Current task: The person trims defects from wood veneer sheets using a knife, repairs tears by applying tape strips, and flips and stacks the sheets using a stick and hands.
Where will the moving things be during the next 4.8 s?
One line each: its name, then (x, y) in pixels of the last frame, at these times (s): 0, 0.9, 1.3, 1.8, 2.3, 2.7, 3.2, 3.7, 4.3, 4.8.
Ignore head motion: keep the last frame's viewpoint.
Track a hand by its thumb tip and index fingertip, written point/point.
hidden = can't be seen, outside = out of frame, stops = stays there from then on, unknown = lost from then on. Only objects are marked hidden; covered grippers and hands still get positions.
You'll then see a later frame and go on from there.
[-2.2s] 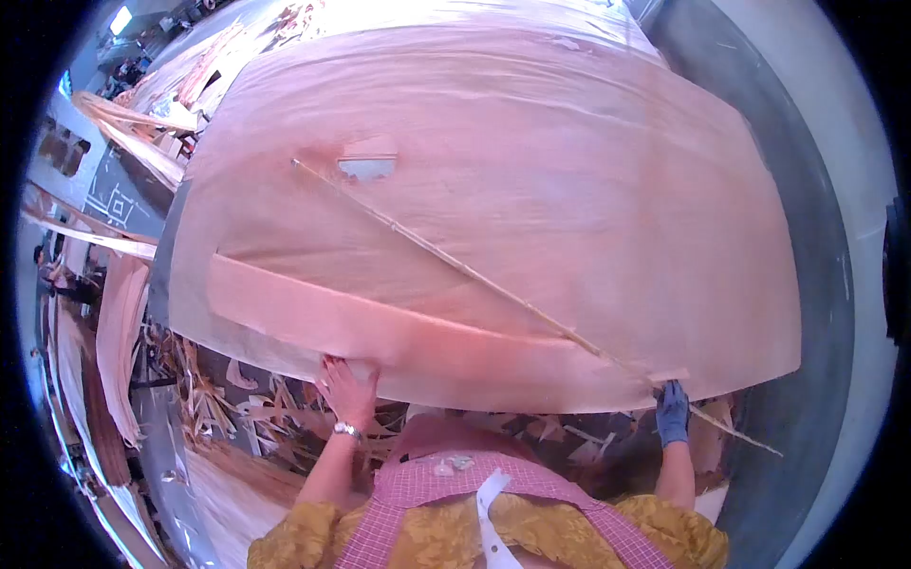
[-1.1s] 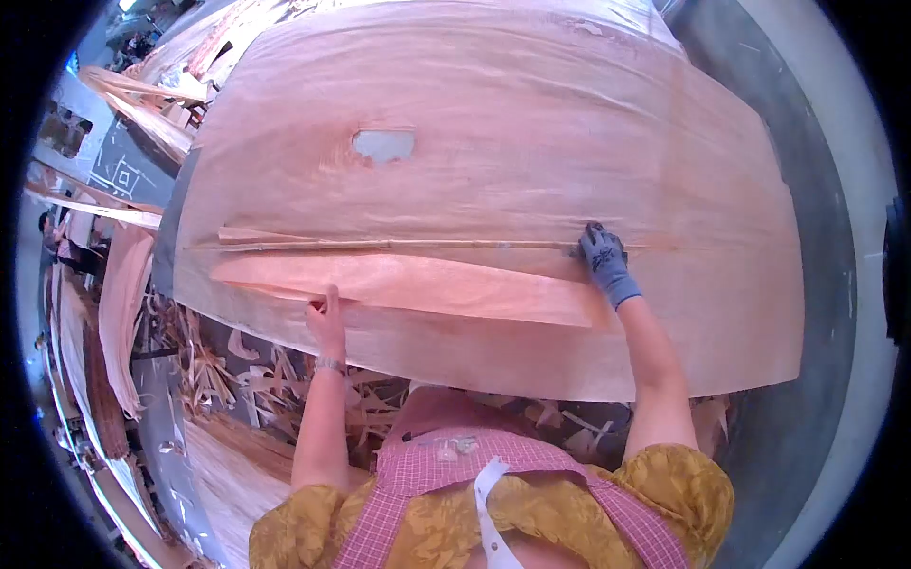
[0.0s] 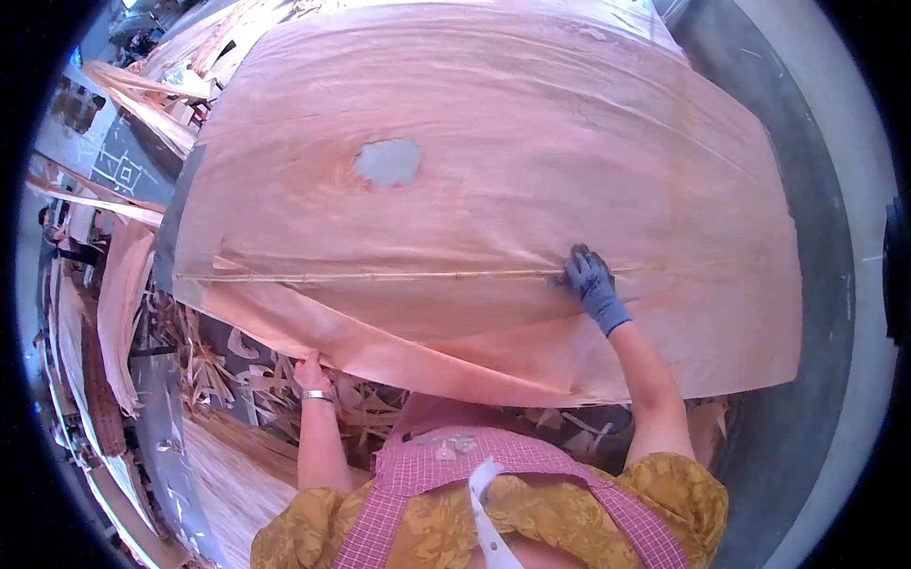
long bamboo stick: (463, 273) (400, 291) stops
small dark knife: (561, 280) (535, 377) (534, 217) (401, 154) (421, 165) (435, 183) (460, 133) (443, 133) (448, 126) (467, 139)
long narrow veneer strip: (391, 356) (393, 367) (402, 262) (308, 134) (335, 218) (335, 245) (359, 198) (359, 219) (350, 213) (347, 209)
left hand: (316, 348)/(311, 347) (280, 345)/(290, 339) (206, 253)/(217, 245) (222, 178)/(262, 168) (256, 200)/(275, 191) (251, 230)/(267, 227) (276, 177)/(284, 180) (256, 214)/(264, 218) (256, 240)/(263, 247) (277, 221)/(272, 232)
right hand: (572, 276)/(571, 264) (533, 395)/(539, 378) (541, 240)/(547, 226) (421, 143)/(411, 121) (423, 167)/(435, 144) (446, 190)/(450, 179) (471, 136)/(472, 132) (455, 134)/(461, 132) (457, 125)/(462, 122) (476, 144)/(484, 139)

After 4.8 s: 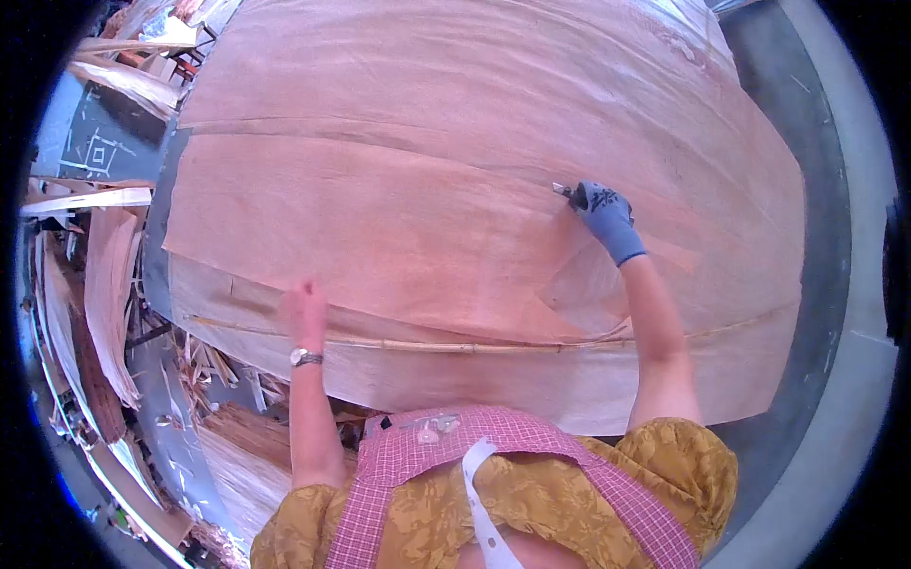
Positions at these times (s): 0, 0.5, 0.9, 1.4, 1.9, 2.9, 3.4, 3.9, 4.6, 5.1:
small dark knife: (564, 191) (399, 190) (390, 209) (444, 283) (566, 232) (491, 183) (592, 214) (524, 217) (468, 246) (467, 241)
long narrow veneer strip: (391, 235) (375, 232) (375, 232) (375, 232) (375, 232) (375, 232) (375, 232) (375, 232) (353, 238) (338, 329)
left hand: (316, 279)/(308, 288) (364, 192)/(356, 165) (365, 190)/(365, 164) (433, 218)/(421, 188) (435, 219)/(424, 186) (435, 219)/(427, 188) (437, 221)/(435, 190) (438, 220)/(433, 190) (363, 178)/(368, 173) (351, 353)/(351, 346)
right hand: (575, 203)/(584, 196) (417, 212)/(421, 202) (399, 232)/(405, 218) (451, 300)/(455, 287) (579, 230)/(572, 230) (507, 188)/(503, 179) (595, 222)/(598, 211) (534, 228)/(534, 212) (498, 247)/(489, 223) (496, 249)/(490, 228)

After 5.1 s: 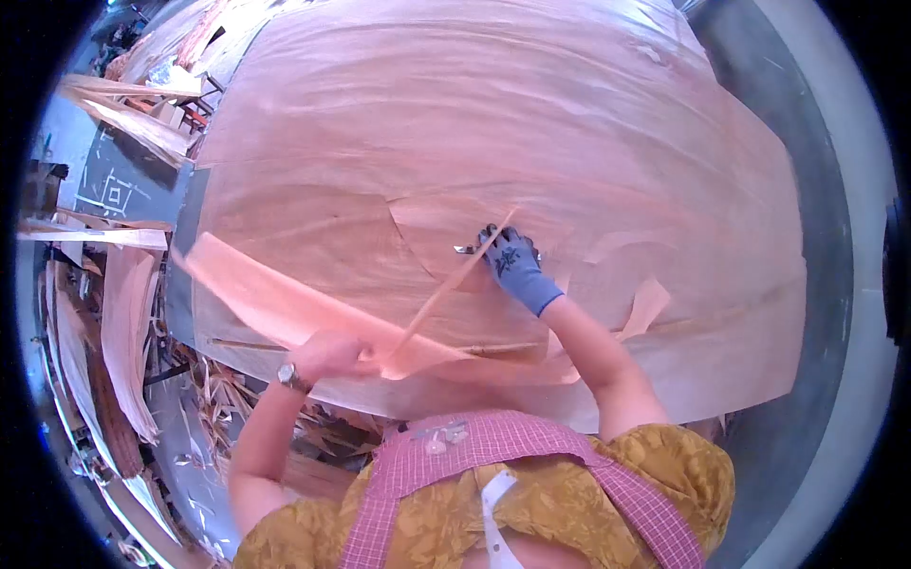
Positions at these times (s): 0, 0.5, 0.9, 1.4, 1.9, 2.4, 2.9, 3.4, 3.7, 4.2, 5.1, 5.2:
small dark knife: (467, 249) (641, 281) (639, 441) (572, 346) (464, 179) (475, 196) (470, 200) (584, 244) (583, 238) (450, 237) (508, 334) (495, 381)
long narrow veneer strip: (356, 337) (400, 361) (400, 361) (400, 361) (400, 361) (400, 361) (400, 361) (400, 361) (400, 361) (400, 361) (400, 361) (346, 358)
white tape strip: hidden hidden hidden hidden (432, 186) (448, 205) (465, 206) (443, 195) stops
white tape strip: hidden hidden hidden hidden hidden hidden hidden hidden hidden (440, 255) (421, 260) (421, 260)
left hand: (368, 349)/(368, 344) (422, 254)/(431, 239) (429, 250)/(434, 238) (431, 244)/(431, 237) (432, 234)/(438, 214) (430, 217)/(444, 194) (433, 218)/(442, 197) (537, 256)/(553, 232) (547, 256)/(558, 237) (409, 280)/(398, 252) (329, 346)/(335, 293) (309, 347)/(317, 306)
right hand: (493, 253)/(487, 236) (643, 299)/(647, 295) (635, 481)/(513, 433) (535, 362)/(466, 360) (445, 197)/(442, 203) (458, 209)/(456, 216) (480, 213)/(489, 210) (566, 253)/(562, 258) (578, 250)/(587, 258) (449, 256)/(454, 250) (504, 340)/(507, 329) (475, 388)/(479, 379)

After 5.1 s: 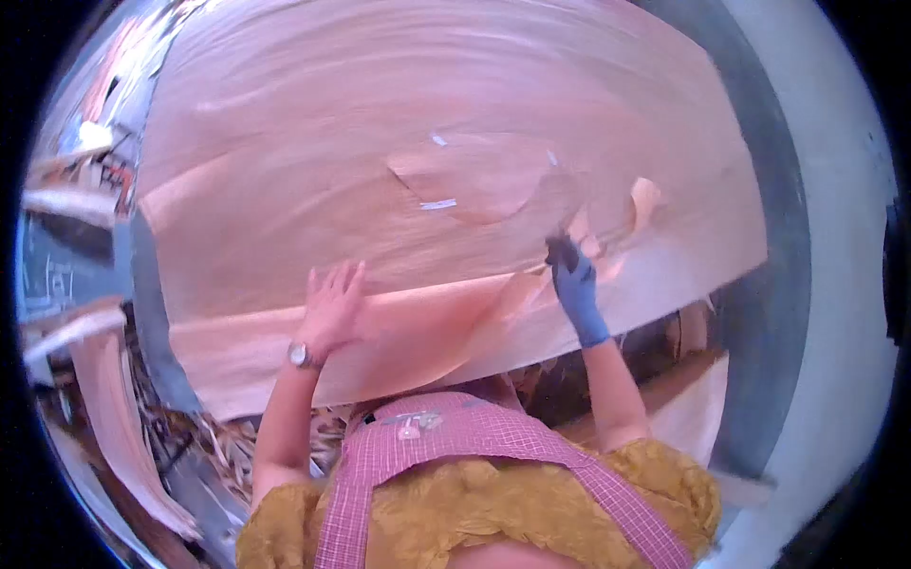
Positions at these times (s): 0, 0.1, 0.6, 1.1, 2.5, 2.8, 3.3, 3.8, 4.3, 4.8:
long bamboo stick: (534, 265) (534, 265) (534, 265) hidden hidden hidden (144, 277) (143, 258) (185, 257) (208, 383)
small dark knife: (557, 245) (552, 298) (417, 441) (352, 484) (209, 426) hidden hidden hidden hidden hidden
long narrow veneer strip: (391, 339) (394, 336) (412, 426) (285, 431) (177, 111) stops
large veneer sheet: (470, 242) (470, 242) (470, 242) (470, 242) (470, 242) (470, 242) (470, 242) (390, 230) (383, 267) (385, 240)
small veneer patch: (470, 176) (470, 176) (470, 176) (470, 176) (470, 176) (470, 176) (470, 176) (470, 176) (494, 176) (523, 176)
white tape strip: (437, 205) (437, 205) (437, 205) (437, 205) (437, 205) (437, 205) (437, 205) (437, 205) (450, 214) (465, 226)
left hand: (375, 327)/(364, 266) (349, 340)/(343, 290) (381, 457)/(395, 416) (260, 455)/(263, 432) (161, 234)/(154, 195) (177, 232)/(175, 190) (170, 226)/(171, 209) (185, 216)/(188, 172) (128, 306)/(139, 299) (120, 201)/(129, 188)
right hand: (555, 251)/(552, 241) (536, 312)/(534, 303) (387, 435)/(390, 427) (324, 483)/(331, 468) (200, 425)/(209, 424) (152, 401)/(161, 394) (151, 380)/(161, 374) (147, 375)/(156, 369) (160, 390)/(169, 388) (169, 408)/(179, 412)

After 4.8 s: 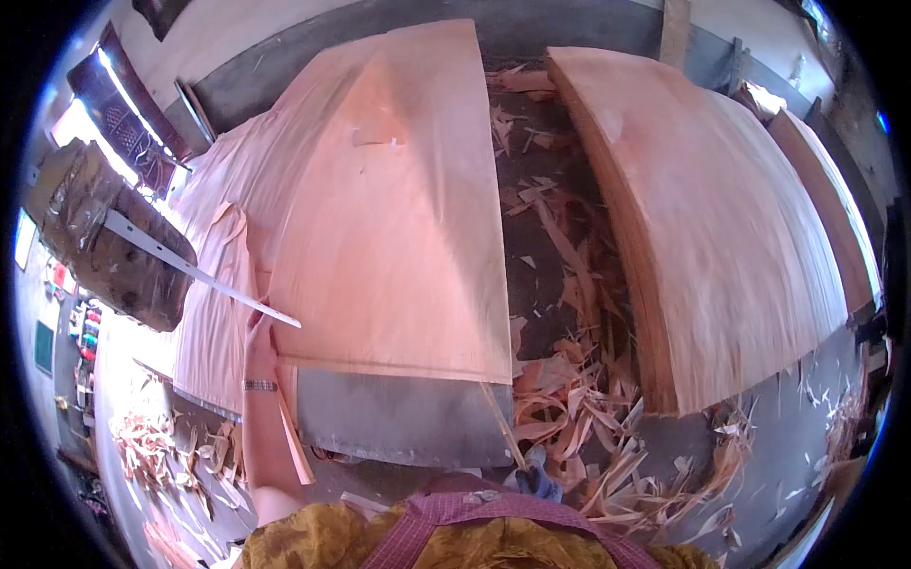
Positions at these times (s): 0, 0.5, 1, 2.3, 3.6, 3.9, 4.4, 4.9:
long bamboo stick: (498, 420) (496, 399) hidden hidden hidden hidden hidden hidden
small dark knife: hidden (509, 408) (576, 378) (829, 332) (804, 346) (802, 348) (790, 356) (791, 357)
large veneer sheet: (399, 206) (409, 205) (445, 214) (709, 236) (697, 257) (703, 282) (696, 292) (694, 296)
small veneer patch: (377, 121) (381, 140) (441, 149) (738, 165) (740, 205) (744, 212) stops
white tape strip: hidden hidden (414, 161) (726, 182) (727, 213) hidden hidden hidden
white tape strip: (394, 144) (390, 158) (452, 163) (744, 183) (743, 220) (749, 224) (742, 224) hidden
left hand: (274, 308)/(272, 298) (296, 343)/(297, 338) (357, 351)/(358, 348) (708, 368)/(711, 371) (713, 390)/(710, 391) (718, 390)/(716, 391) (693, 397)/(691, 400) (697, 397)/(699, 401)
right hand: (519, 479)/(528, 471) (502, 413)/(520, 394) (561, 378)/(555, 376) (824, 332)/(821, 336) (800, 345)/(800, 351) (797, 348)/(797, 352) (787, 355)/(786, 357) (788, 357)/(785, 357)

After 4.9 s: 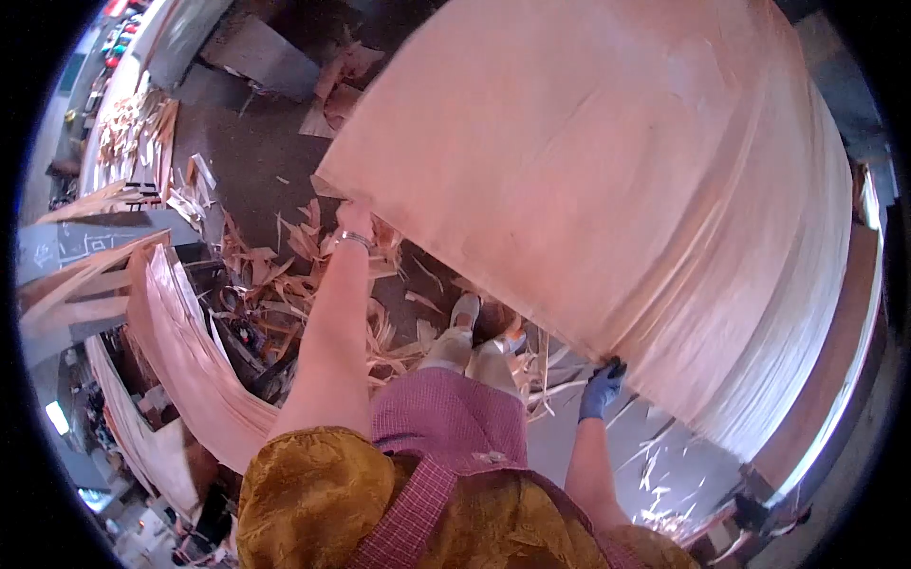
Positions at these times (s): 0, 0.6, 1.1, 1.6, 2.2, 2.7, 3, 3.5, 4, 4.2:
long bamboo stick: hidden hidden hidden hidden (626, 402) (731, 354) (735, 362) (740, 348) (796, 265) (808, 229)
small dark knife: (618, 368) (617, 366) (577, 401) (593, 376) (626, 415) (652, 460) (649, 472) (670, 439) (685, 399) (672, 375)
large veneer sheet: (576, 149) (569, 176) (636, 110) (657, 128) (691, 173) (706, 236) (711, 250) (704, 238) (655, 115) (655, 115)
small veneer patch: (693, 68) (711, 73) (725, 78) (736, 96) (793, 184) hidden hidden hidden hidden hidden
white tape strip: hidden hidden (724, 110) (731, 122) (788, 215) hidden hidden hidden hidden hidden
left hand: (367, 191)/(365, 200) (366, 191)/(364, 197) (465, 256)/(464, 221) (463, 244)/(469, 203) (478, 236)/(477, 211) (494, 246)/(483, 215) (467, 225)/(476, 200) (513, 303)/(530, 273) (414, 354)/(415, 332) (325, 353)/(322, 332)
right hand: (613, 363)/(612, 357) (614, 357)/(609, 360) (574, 396)/(568, 400) (593, 371)/(591, 373) (619, 409)/(609, 415) (655, 453)/(647, 462) (653, 463)/(644, 472) (673, 434)/(668, 434) (686, 389)/(669, 398) (673, 358)/(648, 372)

